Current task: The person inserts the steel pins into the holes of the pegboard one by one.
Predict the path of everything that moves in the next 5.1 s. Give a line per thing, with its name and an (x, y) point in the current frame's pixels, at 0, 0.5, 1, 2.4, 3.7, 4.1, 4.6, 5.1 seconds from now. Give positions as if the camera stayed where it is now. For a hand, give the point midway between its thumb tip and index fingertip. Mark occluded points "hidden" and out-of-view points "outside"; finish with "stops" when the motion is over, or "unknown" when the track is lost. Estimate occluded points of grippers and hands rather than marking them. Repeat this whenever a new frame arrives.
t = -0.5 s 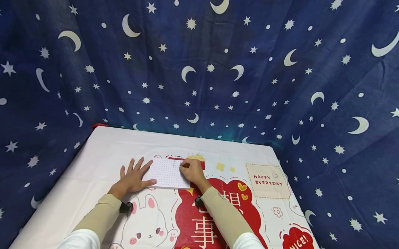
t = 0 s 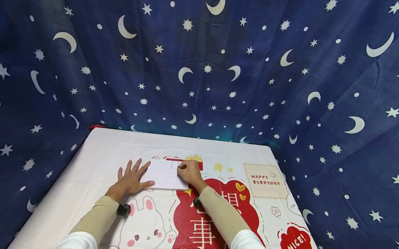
thin steel pin: hidden hidden hidden (201, 174) (198, 171) (190, 168) (178, 168) (169, 168)
right hand: (178, 169) (181, 169) (200, 166) (202, 174) (198, 171) (190, 170) (179, 168) (169, 167)

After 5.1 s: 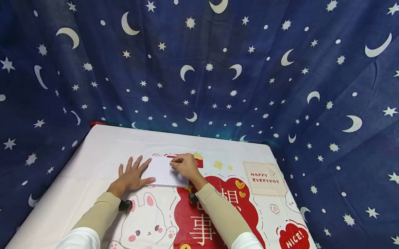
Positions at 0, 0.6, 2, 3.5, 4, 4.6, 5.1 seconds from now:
right hand: (171, 164) (167, 165) (166, 170) (204, 173) stops

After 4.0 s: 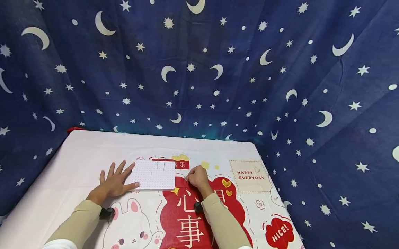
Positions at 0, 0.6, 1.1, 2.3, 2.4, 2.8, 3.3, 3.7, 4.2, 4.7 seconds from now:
thin steel pin: (188, 178) (186, 178) (188, 177) (174, 167) (172, 167) (165, 168) (164, 169) stops
right hand: (189, 179) (190, 179) (190, 177) (175, 165) (172, 165) (165, 166) (164, 167) (164, 169) stops

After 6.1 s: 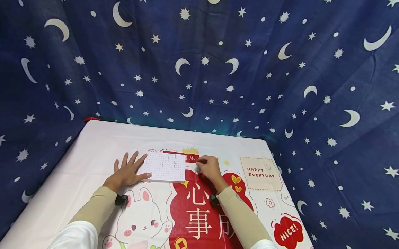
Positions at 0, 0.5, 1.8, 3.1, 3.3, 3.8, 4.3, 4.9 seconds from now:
thin steel pin: hidden (199, 173) (198, 173) (184, 160) (183, 159) (182, 157) stops
right hand: (197, 162) (199, 174) (199, 173) (184, 160) (183, 159) stops

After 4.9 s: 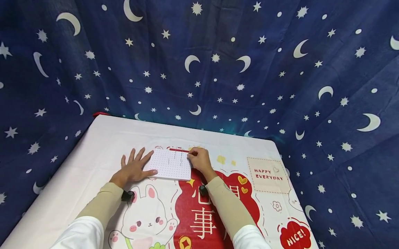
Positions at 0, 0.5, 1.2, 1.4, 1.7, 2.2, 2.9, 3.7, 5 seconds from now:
thin steel pin: hidden hidden hidden hidden hidden hidden (203, 172) (203, 173) (191, 160)
right hand: (189, 155) (187, 155) (188, 156) (188, 157) (192, 155) (201, 167) (205, 175) (204, 174) (192, 157)

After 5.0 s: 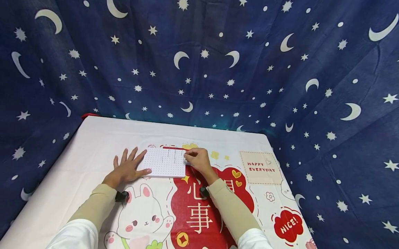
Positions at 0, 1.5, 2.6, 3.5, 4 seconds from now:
right hand: (185, 155) (180, 160) (195, 176) stops

